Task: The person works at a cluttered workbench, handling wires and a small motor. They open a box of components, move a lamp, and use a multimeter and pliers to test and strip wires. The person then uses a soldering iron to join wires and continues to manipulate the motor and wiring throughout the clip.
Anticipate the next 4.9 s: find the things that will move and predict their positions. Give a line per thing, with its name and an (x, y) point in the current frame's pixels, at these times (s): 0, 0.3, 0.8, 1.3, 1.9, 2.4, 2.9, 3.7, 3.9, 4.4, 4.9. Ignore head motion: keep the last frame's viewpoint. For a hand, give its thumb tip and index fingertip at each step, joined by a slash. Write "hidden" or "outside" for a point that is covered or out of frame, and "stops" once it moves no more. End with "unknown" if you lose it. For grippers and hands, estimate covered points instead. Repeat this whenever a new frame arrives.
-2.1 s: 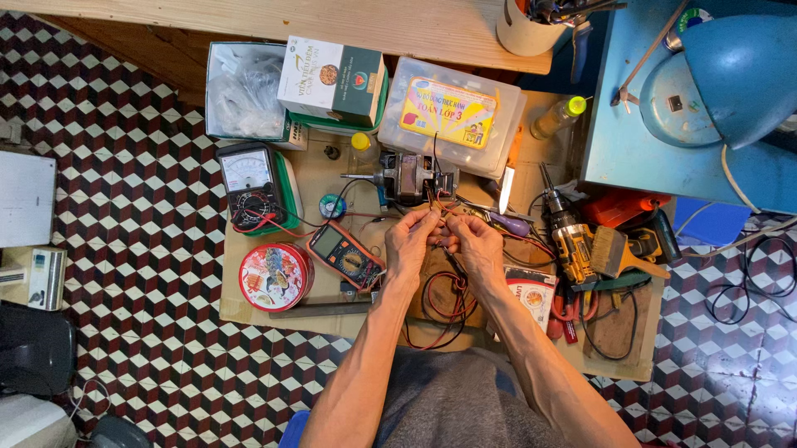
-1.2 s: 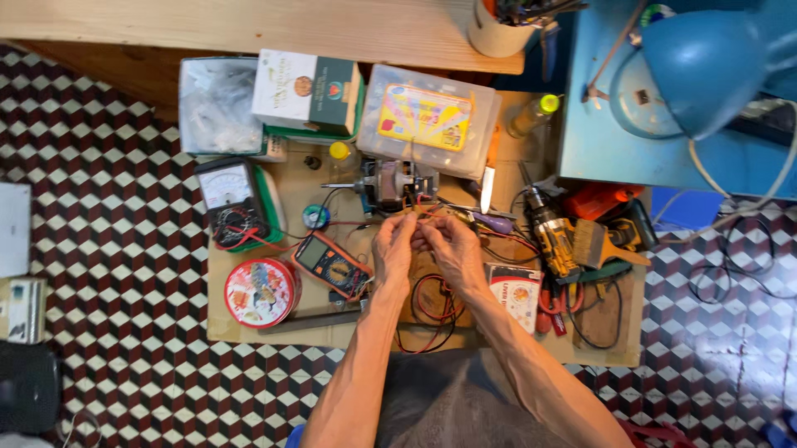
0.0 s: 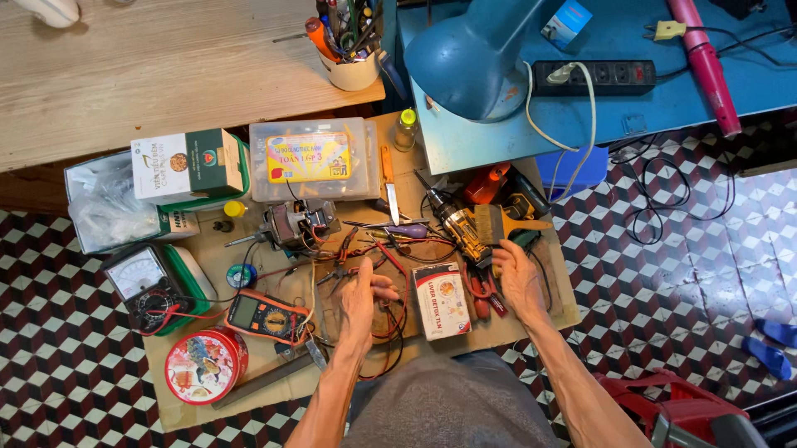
white and red printed box lid: (441, 301) (441, 301) (437, 294) (417, 294) (436, 290) (434, 269) (430, 266) (437, 263) (441, 266) (450, 273) (450, 282)
wooden-handled paintbrush: (501, 224) (494, 228) (495, 229) (460, 267) hidden hidden hidden hidden hidden hidden hidden
left hand: (364, 264)/(387, 282) (397, 316)/(389, 286) (472, 319)/(409, 289) (439, 311)/(393, 281) (385, 289)/(421, 272) (393, 292)/(432, 274) (389, 288)/(422, 267) (391, 284)/(422, 255) (391, 290)/(426, 257) (391, 296)/(430, 262) (369, 277)/(422, 264)
right hand: (507, 257)/(503, 241) (526, 246)/(525, 217) (513, 252)/(520, 239) (474, 289)/(478, 268) (448, 291)/(444, 293) (425, 297)/(468, 247) (416, 303)/(463, 250) (424, 296)/(465, 250) (430, 298)/(468, 251) (436, 305)/(473, 262) (415, 321)/(476, 277)

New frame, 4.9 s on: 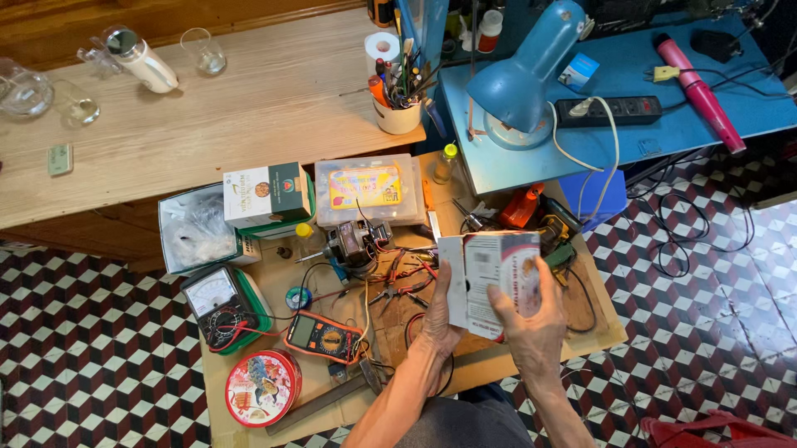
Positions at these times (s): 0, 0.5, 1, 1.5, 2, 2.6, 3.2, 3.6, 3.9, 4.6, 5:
white and red printed box lid: (502, 281) (489, 307) (472, 316) stops
two-compartment box of components: (453, 281) (445, 291) (459, 285) (552, 209) (577, 146) (577, 118) (580, 112) (563, 95) (581, 94) stops
blue desk lamp: (518, 87) (518, 87) (518, 87) (518, 87) (499, 81) (495, 92) (480, 104) (475, 109) (472, 112) (485, 102) (485, 102)
white power cord: (601, 169) (601, 169) (601, 169) (601, 169) (601, 169) (601, 169) (591, 137) (587, 116) (585, 124) (659, 185) (647, 53)
black power strip: (608, 111) (608, 111) (608, 111) (608, 111) (608, 111) (608, 111) (608, 111) (595, 75) stops
small light blue carton: (578, 71) (578, 71) (578, 71) (578, 71) (578, 71) (578, 71) (578, 71) (565, 43) stops
left hand: (441, 267)/(478, 261) (409, 277)/(449, 278) (422, 269)/(456, 273) (501, 201)/(492, 196) (537, 136)/(507, 90) (535, 124)/(503, 79) (525, 137)/(497, 90) (522, 141)/(497, 93) (523, 140)/(495, 99) (622, 174)/(585, 159) (681, 75)/(673, 84)
right hand: (490, 292)/(534, 258) (476, 321)/(505, 288) (483, 301)/(489, 284) (576, 230)/(562, 223) (596, 162)/(588, 167) (595, 139)/(591, 137) (597, 128)/(596, 140) (583, 115)/(584, 120) (602, 119)/(599, 130) (663, 135)/(646, 156) (683, 28)/(663, 32)

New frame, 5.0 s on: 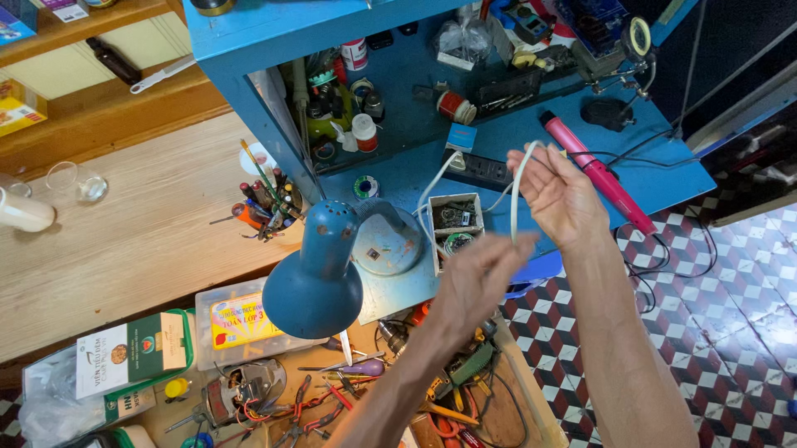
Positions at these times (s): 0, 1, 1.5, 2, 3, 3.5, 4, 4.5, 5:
two-compartment box of components: (456, 230) (445, 236) (448, 240) (448, 240) (448, 240) (446, 240) (474, 309) outside outside
white power cord: (521, 174) (494, 221) (494, 221) (422, 169) (489, 206) stops
left hand: (526, 253)/(529, 248) (413, 369)/(389, 333) (382, 377)/(361, 348) (384, 395)/(365, 365) outside outside outside outside/(338, 435) outside
right hand: (552, 151)/(534, 151) (423, 277)/(465, 225) (507, 250)/(523, 231) (446, 191)/(443, 172) (471, 280)/(495, 257) (418, 280)/(472, 229) (452, 355)/(501, 305) outside outside

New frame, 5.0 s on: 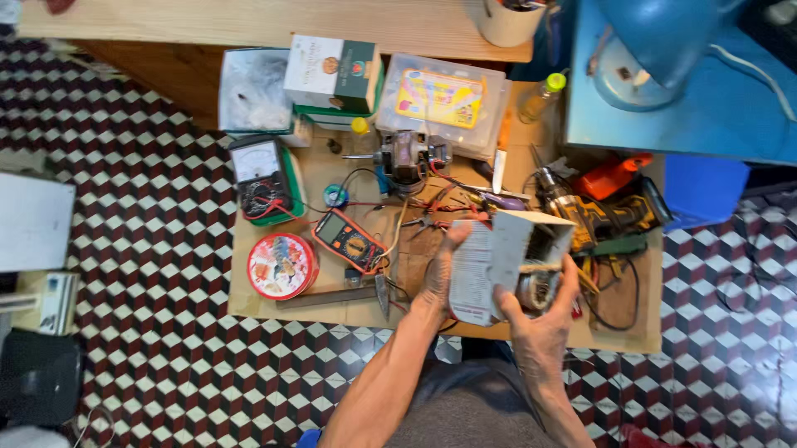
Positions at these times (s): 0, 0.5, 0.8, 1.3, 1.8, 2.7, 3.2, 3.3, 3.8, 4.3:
white and red printed box lid: (472, 274) (656, 278) (623, 266) (532, 320) (470, 268) hidden hidden hidden hidden hidden
two-compartment box of components: (530, 261) (508, 254) (490, 253) (498, 275) (493, 265) (450, 84) (448, 77) stops
left hand: (461, 230)/(490, 230) (462, 210)/(501, 200) (454, 204)/(488, 192) (469, 233)/(488, 241) (452, 223)/(477, 229) (377, 253)/(360, 246) (403, 216)/(386, 203) (402, 212)/(387, 199) (381, 219)/(366, 208) (342, 234)/(335, 229)
right hand: (503, 293)/(563, 255) (495, 285)/(565, 255) (479, 299)/(567, 260) (489, 319)/(555, 272) (473, 309)/(539, 253) (422, 100)/(480, 47) (454, 116)/(462, 105) (453, 117)/(458, 105) (457, 110)/(459, 103) (488, 120)/(463, 140)

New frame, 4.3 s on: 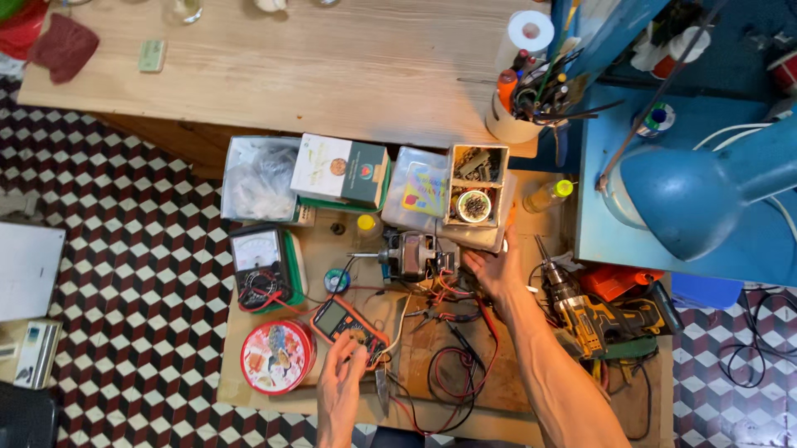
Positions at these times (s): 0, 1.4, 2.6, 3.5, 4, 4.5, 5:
blue and green solder spool: (336, 280) (336, 280) (331, 275) (335, 243) (324, 262) (409, 355) (496, 409)
left hand: (358, 350)/(348, 334) (333, 239)/(317, 225) (338, 275)/(322, 271) (341, 265)/(310, 246) (331, 263)/(327, 265) (415, 376)/(409, 346) (496, 425)/(477, 383)
right hand: (512, 226)/(483, 233) (534, 382)/(518, 388) (507, 396)/(502, 397) (494, 409)/(499, 407) (476, 422)/(482, 423) (439, 366)/(431, 348) (534, 427)/(527, 410)

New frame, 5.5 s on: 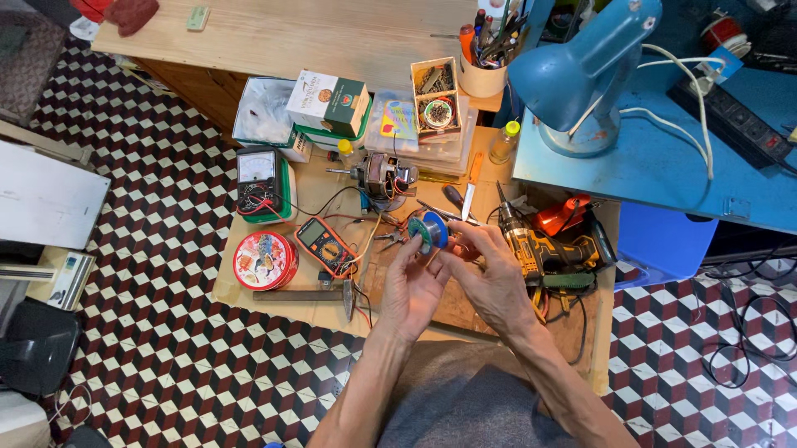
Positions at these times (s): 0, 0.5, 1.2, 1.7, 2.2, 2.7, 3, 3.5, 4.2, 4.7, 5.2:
blue and green solder spool: (428, 231) (419, 230) (419, 228) (431, 228) (436, 240) (437, 242) (439, 238) (506, 201) (547, 167) stops
left hand: (414, 240)/(426, 234) (407, 236)/(416, 227) (401, 228)/(411, 222) (415, 229)/(417, 217) (423, 236)/(427, 234) (421, 234)/(430, 232) (424, 235)/(431, 228) (510, 194)/(501, 185) (532, 158)/(526, 143) (381, 305)/(397, 312) (416, 340)/(424, 342)
right hand: (454, 259)/(457, 231) (446, 244)/(451, 222) (452, 260)/(452, 255) (506, 243)/(503, 245) (556, 207)/(550, 210) (586, 191)/(583, 196) (600, 189)/(594, 196) (692, 259)/(673, 257) (655, 299)/(642, 300) (541, 282)/(549, 278) (558, 219)/(588, 223)

